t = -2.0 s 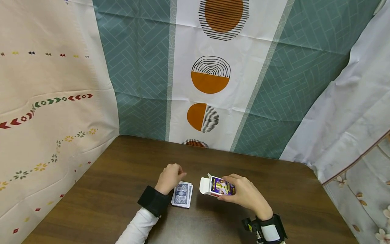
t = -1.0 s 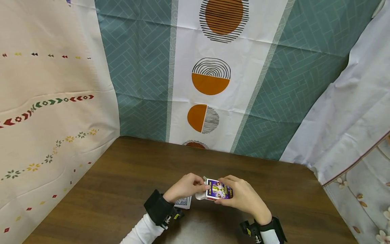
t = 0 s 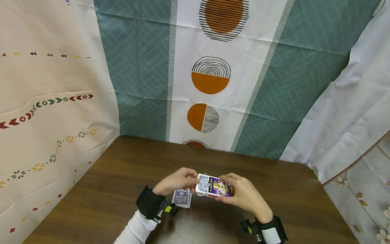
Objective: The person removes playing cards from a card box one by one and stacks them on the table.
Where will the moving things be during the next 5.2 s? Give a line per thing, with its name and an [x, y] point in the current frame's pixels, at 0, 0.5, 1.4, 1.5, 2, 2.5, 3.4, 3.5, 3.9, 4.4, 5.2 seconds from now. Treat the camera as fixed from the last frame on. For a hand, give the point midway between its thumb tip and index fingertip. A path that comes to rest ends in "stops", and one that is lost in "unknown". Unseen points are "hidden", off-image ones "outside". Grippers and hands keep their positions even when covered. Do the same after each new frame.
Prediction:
blue-backed playing card: [204, 184] [199, 180] [179, 190] [180, 192] [180, 194] [181, 198] stops
blue-backed playing card: hidden hidden hidden hidden hidden hidden hidden hidden [204, 185] [200, 182] [180, 179]
left hand: [198, 184] [188, 177] [175, 180] [175, 181] [175, 184] [181, 179] [203, 191] [204, 191] [202, 188] [191, 183] [176, 169]

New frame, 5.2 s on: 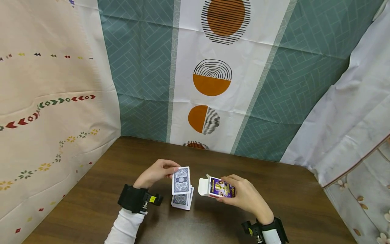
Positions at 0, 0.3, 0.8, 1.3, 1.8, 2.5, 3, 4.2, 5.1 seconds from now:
blue-backed playing card: [181, 180] [177, 189] [181, 192] [181, 193] [184, 200] [184, 200] [184, 200] [184, 200] hidden
blue-backed playing card: hidden hidden hidden hidden hidden hidden hidden [196, 179] [181, 195]
left hand: [177, 170] [175, 177] [175, 182] [174, 184] [181, 179] [205, 193] [205, 192] [185, 178] [177, 184]

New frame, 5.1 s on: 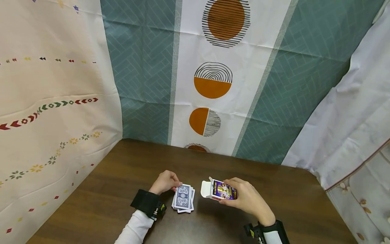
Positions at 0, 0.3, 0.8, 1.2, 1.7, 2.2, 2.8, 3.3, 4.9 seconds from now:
blue-backed playing card: hidden hidden hidden hidden hidden hidden hidden [207, 189] [181, 189]
left hand: [178, 186] [178, 187] [177, 186] [176, 186] [183, 180] [206, 193] [206, 195] [202, 192] [175, 181]

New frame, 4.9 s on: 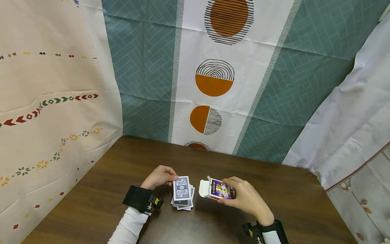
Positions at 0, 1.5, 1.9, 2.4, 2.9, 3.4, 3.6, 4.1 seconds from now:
blue-backed playing card: [182, 188] [182, 196] stops
blue-backed playing card: hidden hidden hidden hidden hidden [206, 188] [205, 187] [197, 180]
left hand: [175, 179] [179, 179] [204, 188] [206, 193] [206, 192] [203, 190] [198, 189] [185, 179]

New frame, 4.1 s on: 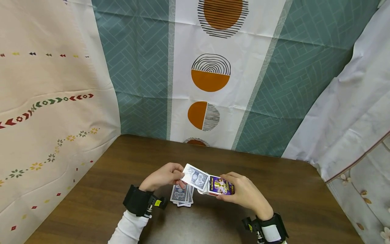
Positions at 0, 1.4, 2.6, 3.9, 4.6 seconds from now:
blue-backed playing card: [195, 177] [177, 190] hidden [175, 193] [175, 193]
blue-backed playing card: hidden hidden hidden [197, 183] [185, 175]
left hand: [183, 177] [172, 180] [203, 188] [191, 183] [174, 171]

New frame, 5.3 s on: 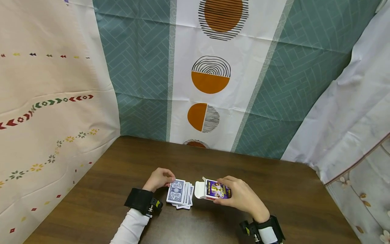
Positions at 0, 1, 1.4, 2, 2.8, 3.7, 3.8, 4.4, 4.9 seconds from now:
blue-backed playing card: hidden hidden hidden hidden [203, 189] [195, 184] [194, 184] [172, 187] [179, 192]
left hand: [172, 180] [174, 183] [178, 179] [202, 193] [200, 191] [188, 183] [186, 181] [173, 175] [177, 181]

